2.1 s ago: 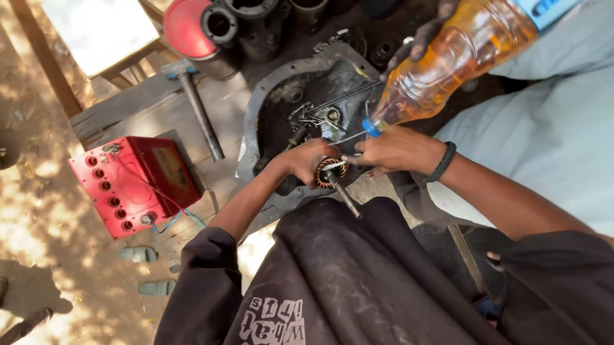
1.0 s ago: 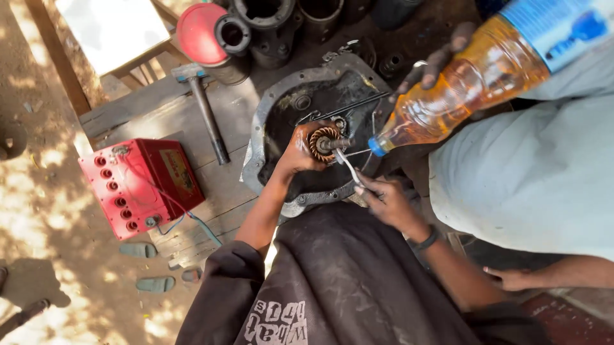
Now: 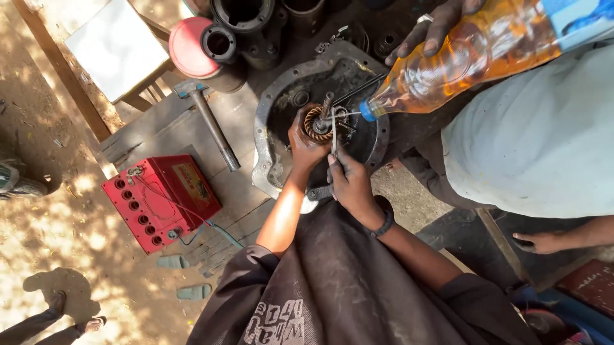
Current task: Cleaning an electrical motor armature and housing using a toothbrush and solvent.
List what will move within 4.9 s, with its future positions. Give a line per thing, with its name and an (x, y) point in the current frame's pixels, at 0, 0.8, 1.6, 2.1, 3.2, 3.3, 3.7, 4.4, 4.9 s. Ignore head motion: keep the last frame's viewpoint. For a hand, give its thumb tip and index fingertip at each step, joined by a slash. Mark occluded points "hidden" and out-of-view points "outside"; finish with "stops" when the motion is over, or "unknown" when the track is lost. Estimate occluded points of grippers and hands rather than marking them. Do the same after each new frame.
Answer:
copper-wound motor armature: (318, 125) (314, 132) (311, 137) (311, 130) (320, 137) (321, 137) (326, 130) (335, 140) (338, 141)
white toothbrush: (334, 139) (328, 153) (324, 158) (327, 156) (323, 161) (329, 165) (334, 151) (334, 171) (385, 170)
left hand: (338, 133)/(318, 106) (327, 147)/(310, 113) (335, 146)/(302, 117) (331, 145)/(309, 109) (337, 145)/(316, 118) (338, 144)/(315, 117) (339, 148)/(316, 120) (349, 154)/(329, 121) (350, 148)/(334, 123)
right hand: (330, 161)/(330, 138) (325, 169)/(324, 149) (322, 177)/(321, 156) (325, 175)/(324, 152) (318, 183)/(318, 156) (323, 182)/(321, 163) (325, 178)/(322, 157) (329, 199)/(331, 167) (385, 203)/(395, 167)

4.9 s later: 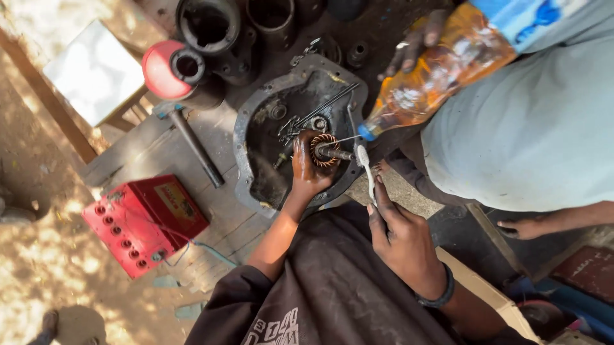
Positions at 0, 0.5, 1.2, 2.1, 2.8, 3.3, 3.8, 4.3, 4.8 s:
copper-wound motor armature: (324, 150) (324, 151) (319, 150) (317, 148) (321, 146) (312, 150) (317, 152) (308, 148) (298, 145)
white toothbrush: (369, 179) (356, 178) (346, 172) (366, 152) (398, 191) (394, 177) (400, 181) (397, 176) (341, 179)
left hand: (337, 157)/(319, 134) (336, 157)/(316, 134) (333, 154)/(308, 132) (335, 152)/(295, 137) (328, 161)/(315, 130) (324, 166)/(319, 142) (329, 176)/(320, 141) (311, 158)/(319, 139) (299, 151)/(315, 136)
right hand: (371, 211)/(378, 175) (359, 209)/(364, 171) (354, 203)/(353, 164) (363, 177)/(366, 139) (402, 210)/(403, 192) (397, 194)/(398, 174) (397, 191)/(399, 172) (397, 191)/(401, 172) (354, 195)/(345, 174)

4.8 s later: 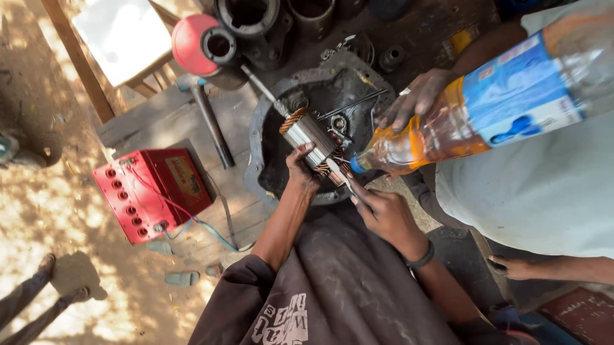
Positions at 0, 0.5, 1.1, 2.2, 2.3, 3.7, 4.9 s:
copper-wound motor armature: (309, 140) (307, 143) (307, 146) (333, 171) (332, 166) (304, 153) (292, 144)
white toothbrush: (347, 182) (330, 174) (337, 178) (379, 156) (382, 161) (320, 134) (320, 148)
left hand: (309, 147)/(328, 134) (309, 146)/(322, 140) (310, 149)/(317, 142) (326, 153)/(347, 161) (323, 149)/(341, 155) (328, 178)/(284, 137) (314, 154)/(281, 126)
right hand: (357, 200)/(353, 177) (356, 188)/(337, 166) (362, 192)/(340, 171) (378, 169)/(378, 149) (381, 174)/(380, 156) (300, 169)/(308, 134) (325, 173)/(326, 148)

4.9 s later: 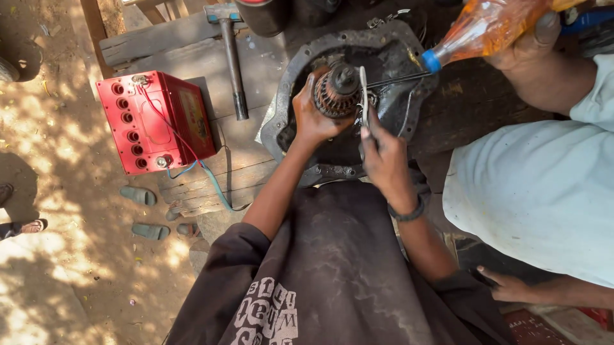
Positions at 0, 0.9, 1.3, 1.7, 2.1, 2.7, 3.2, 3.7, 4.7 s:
copper-wound motor armature: (336, 93) (336, 86) (331, 67) (339, 87) (333, 93) (331, 84) (333, 87) (341, 82) (331, 75)
white toothbrush: (365, 105) (361, 120) (328, 104) (356, 109) (353, 110) (348, 127) (360, 109) (359, 124) (334, 125)
left hand: (356, 111)/(331, 69) (356, 97)/(327, 59) (351, 80)/(313, 49) (364, 105)/(320, 67) (346, 121)/(343, 66) (346, 105)/(329, 54) (334, 117)/(342, 63) (334, 111)/(347, 52) (339, 105)/(338, 50)
right hand: (363, 134)/(369, 108) (357, 134)/(366, 105) (329, 138)/(339, 103) (347, 132)/(362, 105) (344, 135)/(348, 113) (342, 138)/(349, 117) (356, 133)/(354, 111) (353, 143)/(359, 118) (322, 144)/(330, 114)

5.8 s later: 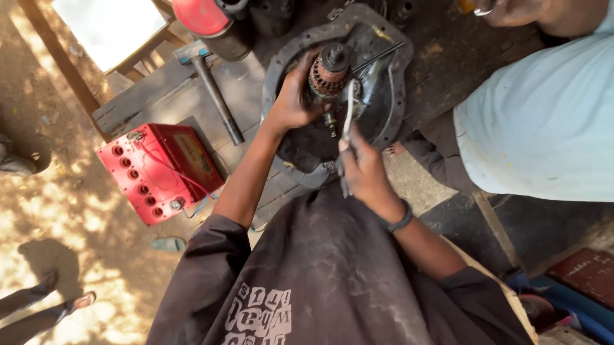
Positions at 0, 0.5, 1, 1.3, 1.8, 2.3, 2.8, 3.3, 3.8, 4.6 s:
copper-wound motor armature: (328, 75) (331, 84) (327, 100) (328, 83) (330, 74) (340, 88) (327, 74) (322, 77) (326, 85) (349, 94)
white toothbrush: (347, 123) (353, 105) (353, 118) (355, 121) (353, 115) (359, 117) (314, 120) (358, 90) (351, 102) (377, 108)
left hand: (331, 107)/(326, 52) (335, 111)/(321, 56) (333, 126)/(337, 76) (346, 103)/(327, 57) (333, 107)/(338, 47) (356, 108)/(340, 66) (345, 81)/(312, 57) (348, 83)/(310, 57) (350, 92)/(310, 63) (365, 105)/(338, 69)
right hand: (344, 136)/(346, 112) (346, 123)/(343, 109) (349, 140)/(350, 110) (350, 143)/(353, 114) (347, 132)/(352, 106) (350, 134)/(353, 105) (312, 140)/(316, 110) (362, 113)/(364, 78) (350, 130)/(354, 96) (380, 136)/(384, 99)

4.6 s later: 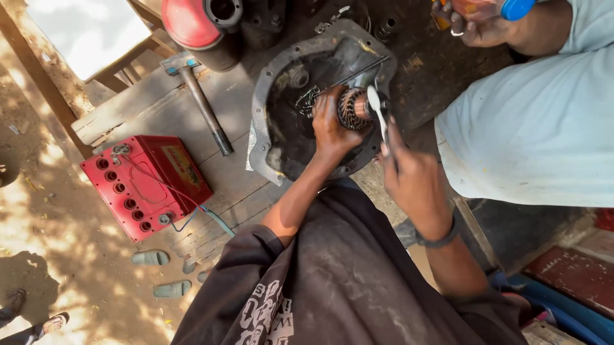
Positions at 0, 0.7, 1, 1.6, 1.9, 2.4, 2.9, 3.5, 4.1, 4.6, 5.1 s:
copper-wound motor armature: (353, 108) (351, 109) (351, 111) (350, 106) (348, 101) (342, 106) (343, 107) (341, 106) (344, 108) (345, 105) (343, 103)
white toothbrush: (383, 124) (394, 134) (399, 128) (391, 116) (389, 127) (392, 126) (399, 126) (386, 129) (404, 123) (400, 129) (383, 140)
left hand: (369, 118)/(343, 85) (367, 119)/(343, 86) (367, 119)/(340, 86) (366, 116)/(338, 80) (367, 113)/(339, 79) (362, 116)/(331, 85) (361, 118)/(333, 86) (359, 115)/(329, 83) (362, 120)/(333, 87) (362, 116)/(334, 81) (365, 111)/(332, 80)
right hand: (386, 151)/(391, 116) (398, 157)/(400, 127) (400, 149)/(405, 121) (397, 139)/(400, 107) (394, 151)/(394, 118) (400, 151)/(396, 132) (408, 150)/(404, 120) (398, 156)/(389, 122) (417, 151)/(410, 115) (413, 157)/(406, 125) (394, 168)/(389, 133)

